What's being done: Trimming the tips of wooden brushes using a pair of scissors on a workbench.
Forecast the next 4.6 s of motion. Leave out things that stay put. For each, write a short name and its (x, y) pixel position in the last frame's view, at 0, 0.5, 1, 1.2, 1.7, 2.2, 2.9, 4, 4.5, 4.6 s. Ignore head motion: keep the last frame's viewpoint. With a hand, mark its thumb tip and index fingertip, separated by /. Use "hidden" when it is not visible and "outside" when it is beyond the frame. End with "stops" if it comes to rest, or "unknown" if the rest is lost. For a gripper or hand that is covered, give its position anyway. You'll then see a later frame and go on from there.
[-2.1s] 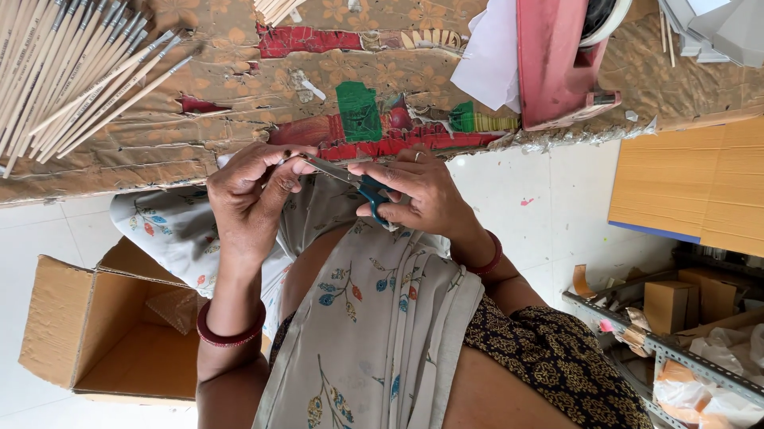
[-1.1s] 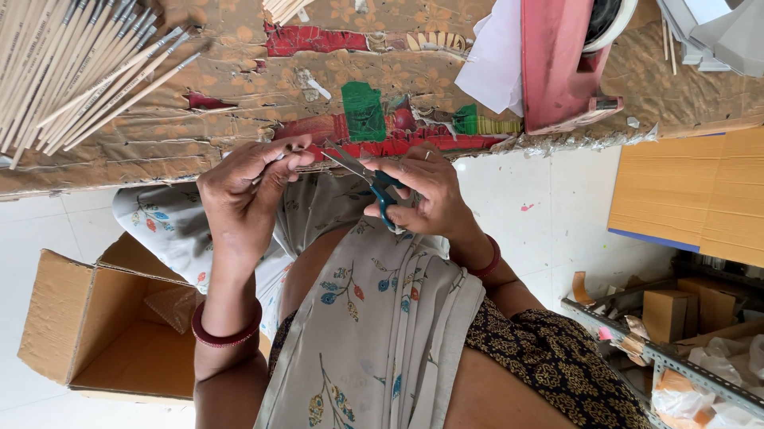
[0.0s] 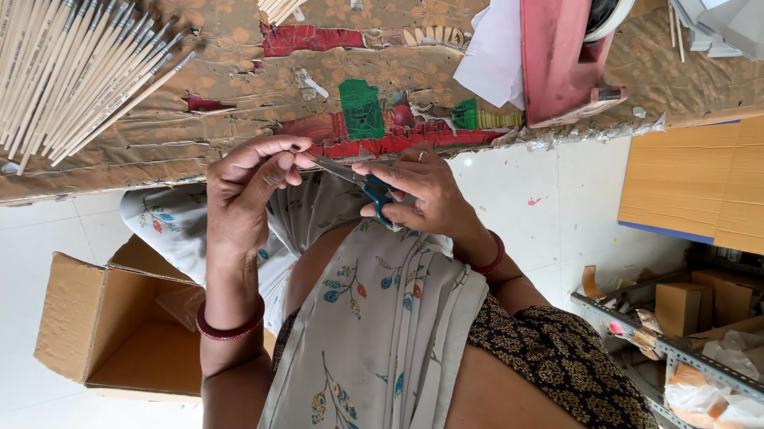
scissors with teal handles: (362, 184) (362, 182) (364, 179) (367, 182) (365, 185) (377, 168) (423, 105) (443, 100) (433, 97) (432, 99)
small pile of wooden brushes: (278, 8) (278, 8) (278, 8) (278, 8) (278, 8) (278, 8) outside outside stops
few wooden brushes: (290, 153) (293, 158) (295, 161) (294, 157) (295, 165) (269, 169) hidden hidden hidden hidden
few wooden brushes: hidden hidden hidden hidden hidden hidden hidden (298, 11) (267, 54) (258, 61)
left hand: (291, 158)/(300, 141) (301, 164)/(306, 144) (309, 166)/(309, 151) (298, 162)/(308, 143) (308, 167)/(305, 152) (299, 157)/(299, 145) outside (303, 13)/outside (275, 50)/(279, 27) (268, 57)/(267, 26)
right hand: (372, 210)/(359, 165) (374, 210)/(359, 163) (372, 208)/(366, 159) (370, 217)/(366, 163) (367, 220)/(359, 165) (380, 202)/(380, 155) (407, 129)/(408, 98) (422, 136)/(428, 98) (416, 133)/(423, 95) (416, 135)/(423, 98)

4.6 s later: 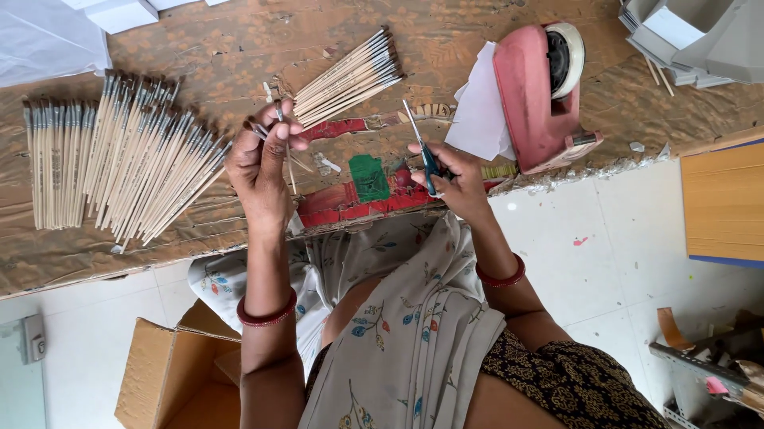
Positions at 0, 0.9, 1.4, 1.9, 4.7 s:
scissors with teal handles: (421, 147) (439, 126) (369, 127) (364, 89) (274, 60)
few wooden brushes: (277, 133) (256, 228) (246, 236) (267, 241) (284, 253)
left hand: (283, 130)/(282, 110) (266, 222)/(264, 196) (260, 235)/(262, 209) (277, 239)/(279, 215) (290, 252)/(291, 227)
right hand: (412, 177)/(414, 147) (428, 143)/(420, 128) (369, 147)/(360, 128) (360, 113)/(352, 93) (255, 61)/(250, 58)

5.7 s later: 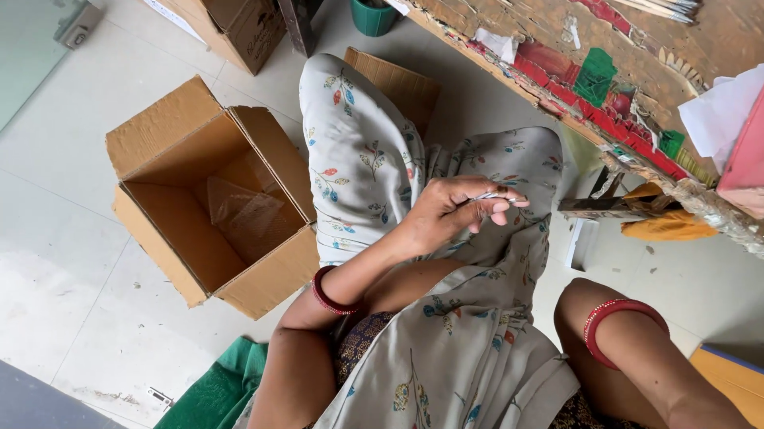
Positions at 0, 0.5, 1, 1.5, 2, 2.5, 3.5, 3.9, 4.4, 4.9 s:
scissors with teal handles: hidden hidden hidden (531, 336) (662, 412) (508, 237) (487, 235) (490, 234) (520, 227) (526, 234)
few wooden brushes: (489, 197) (486, 200) (480, 203) (473, 206) (470, 209) (435, 186) (448, 193) (448, 194) (425, 76) (423, 66)
left hand: (497, 206)/(520, 201) (499, 208)/(521, 203) (494, 209)/(515, 202) (488, 216)/(508, 214) (485, 215)/(500, 212) (450, 187)/(463, 183) (468, 198)/(475, 195) (471, 203)/(475, 198) (488, 86)/(494, 84) unknown

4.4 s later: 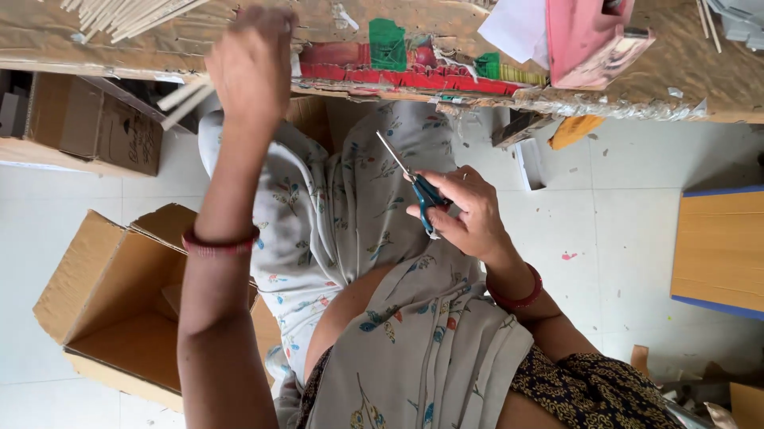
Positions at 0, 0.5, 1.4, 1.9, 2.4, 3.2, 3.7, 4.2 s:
scissors with teal handles: (412, 176) (424, 177) (444, 169) (471, 73) (479, 79) (460, 72) stops
few wooden brushes: (212, 81) (202, 72) (182, 54) (189, 64) (180, 53) (189, 53) (196, 53) (198, 57)
right hand: (418, 210)/(418, 173) (421, 209)/(423, 170) (432, 201)/(422, 163) (456, 107)/(463, 66) (458, 116)/(461, 75) (440, 111)/(451, 69) stops

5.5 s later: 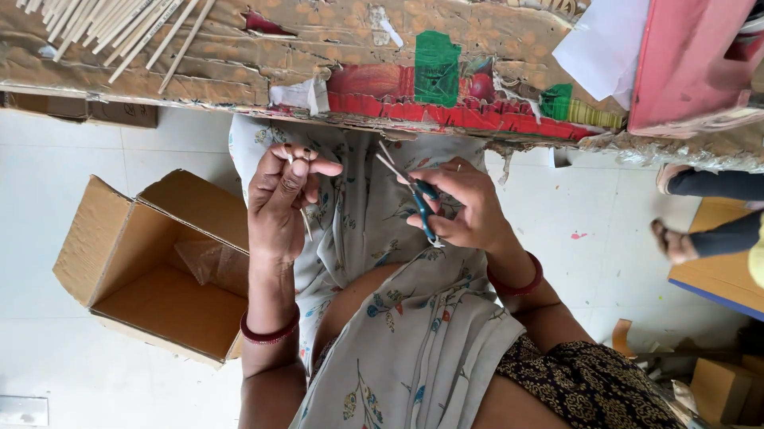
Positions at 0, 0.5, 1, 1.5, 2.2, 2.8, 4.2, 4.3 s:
scissors with teal handles: (411, 185) (385, 191) (388, 192) (388, 195) (416, 180) (403, 185) (389, 195) (389, 193)
few wooden brushes: (297, 176) (305, 166) (315, 170) (323, 175) (223, 105) (313, 144) (305, 184) (304, 184)
left hand: (296, 162)/(301, 157) (311, 168)/(323, 155) (327, 170)/(334, 159) (338, 176)/(344, 170) (309, 45)/(304, 33) (312, 155)/(321, 135) (342, 175)/(346, 160) (341, 175)/(345, 160)
right hand: (413, 220)/(412, 174) (401, 220)/(386, 178) (408, 220)/(391, 176) (404, 223)/(391, 176) (421, 217)/(420, 171) (414, 220)/(406, 174) (399, 219)/(391, 174) (400, 218)/(391, 174)

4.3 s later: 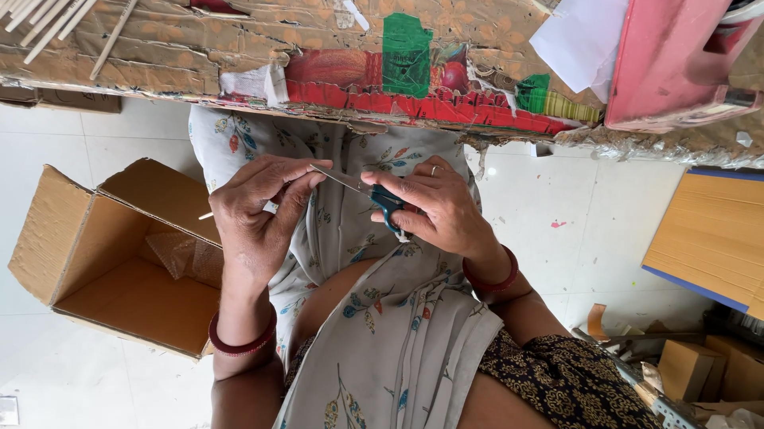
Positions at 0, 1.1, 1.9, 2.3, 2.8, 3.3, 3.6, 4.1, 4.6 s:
scissors with teal handles: (369, 193) (480, 71) (509, 63) (520, 58) (533, 65) (541, 62) (524, 73) (518, 93) (397, 200)
few wooden brushes: hidden hidden hidden hidden outside outside outside (277, 93) (290, 172)
left hand: (315, 177)/(318, 161) outside outside (465, 11)/outside (460, 33)/(469, 1) outside outside (260, 94)/(267, 68) (286, 163)/(300, 143)
right hand: (381, 218)/(370, 173) (456, 100)/(478, 56) (484, 107)/(513, 54) (492, 104)/(521, 49) (493, 103)/(529, 51) (520, 113)/(556, 61) (494, 119)/(528, 69) (483, 125)/(506, 82) (399, 239)/(396, 186)

